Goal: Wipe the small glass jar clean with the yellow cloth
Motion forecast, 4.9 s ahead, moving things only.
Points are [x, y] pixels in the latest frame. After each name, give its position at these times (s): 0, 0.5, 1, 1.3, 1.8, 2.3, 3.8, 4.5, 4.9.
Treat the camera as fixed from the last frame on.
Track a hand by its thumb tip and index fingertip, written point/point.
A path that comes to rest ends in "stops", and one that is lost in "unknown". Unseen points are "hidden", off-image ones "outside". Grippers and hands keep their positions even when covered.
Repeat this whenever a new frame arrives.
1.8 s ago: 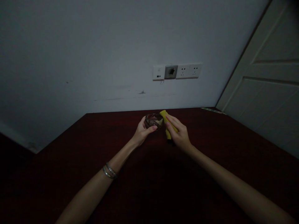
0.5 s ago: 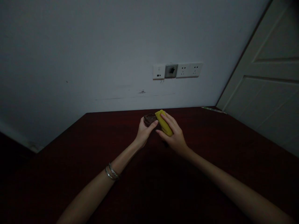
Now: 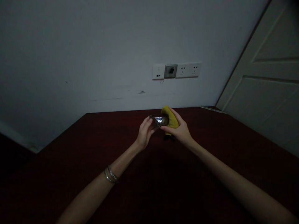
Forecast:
small glass jar: [159, 121] [157, 121] [155, 121] [151, 119] [157, 123] [157, 124] [150, 124] [152, 128] [152, 126]
yellow cloth with black edging: [171, 121] [169, 121] [167, 127] [163, 131] [172, 121] [171, 124] [159, 130] [159, 127] [155, 130]
left hand: [153, 119]/[156, 117] [151, 120]/[160, 118] [156, 123]/[153, 117] [154, 120]/[150, 116] [162, 130]/[154, 116] [161, 133]/[155, 115] [142, 120]/[153, 121] [145, 122]/[157, 124] [145, 122]/[157, 126]
right hand: [161, 128]/[168, 107] [164, 123]/[166, 107] [165, 125]/[167, 114] [162, 134]/[164, 119] [169, 121]/[168, 111] [168, 127]/[165, 116] [160, 139]/[153, 131] [159, 134]/[154, 125] [156, 139]/[150, 130]

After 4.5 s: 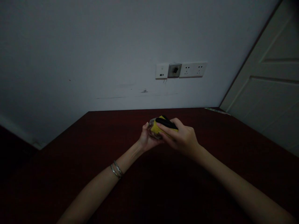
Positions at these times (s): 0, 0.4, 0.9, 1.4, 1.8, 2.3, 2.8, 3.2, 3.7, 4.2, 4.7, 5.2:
small glass jar: [155, 128] [155, 126] [156, 127] [154, 126] [155, 127] [158, 134] [159, 138] [160, 138] [159, 139] stops
yellow cloth with black edging: [163, 126] [158, 130] [157, 132] [157, 132] [174, 119] [171, 131] [170, 135] stops
left hand: [148, 121]/[160, 124] [148, 121]/[160, 125] [149, 122]/[161, 127] [145, 120]/[158, 124] [147, 122]/[158, 123] [161, 144]/[161, 129] [161, 149]/[160, 133] [161, 149]/[161, 133] [161, 149]/[161, 134] [160, 150]/[161, 131] [158, 150]/[155, 128] [159, 150]/[154, 135]
right hand: [163, 134]/[157, 125] [159, 139]/[153, 130] [157, 142]/[151, 133] [159, 141]/[153, 133] [173, 120]/[169, 114] [172, 129]/[168, 120] [170, 134]/[168, 124] [169, 136]/[168, 124] [170, 129]/[171, 121] [170, 133]/[170, 119] [167, 149]/[163, 125] [164, 148]/[161, 126]

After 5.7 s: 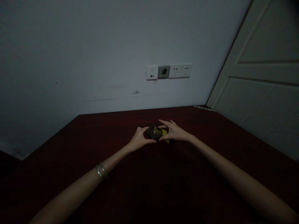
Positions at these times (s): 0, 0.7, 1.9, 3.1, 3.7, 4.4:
small glass jar: [155, 133] [203, 128] [204, 130] [201, 133] stops
left hand: [155, 142]/[150, 128] [209, 136]/[199, 126] [209, 138]/[199, 127] [171, 122]/[172, 118] [144, 136]/[146, 131] [144, 136]/[146, 131]
right hand: [160, 140]/[157, 119] [213, 133]/[207, 118] [212, 135]/[206, 121] [201, 112]/[195, 110] [158, 144]/[154, 138] [158, 144]/[155, 140]

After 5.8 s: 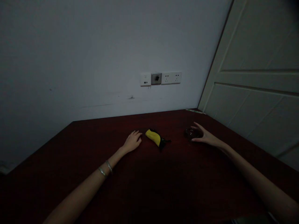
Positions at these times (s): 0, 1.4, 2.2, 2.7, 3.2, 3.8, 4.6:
small glass jar: [192, 134] [108, 143] stops
yellow cloth with black edging: [155, 138] [155, 138] [155, 138] [155, 138] [155, 138] [151, 137] [134, 148]
left hand: [140, 139]/[142, 134] [95, 160]/[95, 142] [86, 160]/[98, 144] [90, 157]/[100, 142] [88, 150]/[96, 138] [120, 134]/[127, 127] [126, 150]/[128, 145]
right hand: [192, 139]/[193, 122] [100, 153]/[108, 132] [96, 154]/[105, 134] [97, 153]/[107, 133] [103, 154]/[111, 130] [148, 139]/[147, 130] [132, 141]/[131, 140]

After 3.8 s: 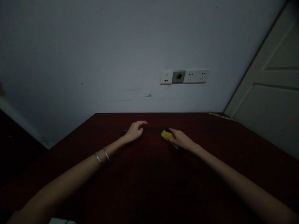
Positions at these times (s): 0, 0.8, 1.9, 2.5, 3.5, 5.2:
yellow cloth with black edging: [169, 137] [157, 145] [114, 165] [116, 164] stops
left hand: [141, 129]/[147, 123] [150, 146]/[151, 141] [99, 160]/[103, 158] [112, 150]/[116, 146] [173, 137]/[170, 130] [127, 148]/[123, 147]
right hand: [168, 139]/[167, 129] [157, 138]/[156, 137] [137, 155]/[136, 151] [139, 150]/[140, 145] [181, 138]/[180, 134] [134, 156]/[136, 152]

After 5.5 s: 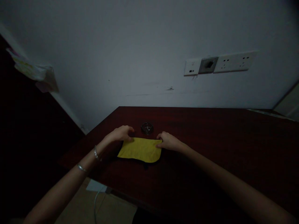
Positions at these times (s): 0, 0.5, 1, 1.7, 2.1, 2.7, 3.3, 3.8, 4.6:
yellow cloth with black edging: [141, 150] [141, 148] [145, 146] [147, 138] stops
left hand: [132, 140]/[134, 132] [129, 141]/[128, 141] [129, 141]/[130, 140] [134, 136]/[135, 132] [135, 123]/[137, 121] [138, 120]/[141, 120] [141, 123]/[139, 121] [141, 130]/[139, 122] [139, 121]/[144, 122]
right hand: [157, 146]/[157, 141] [160, 139]/[157, 138] [165, 138]/[162, 138] [160, 131]/[158, 130] [158, 123]/[155, 123] [153, 119]/[149, 120] [151, 123]/[155, 119] [153, 127]/[153, 121] [151, 118]/[146, 121]

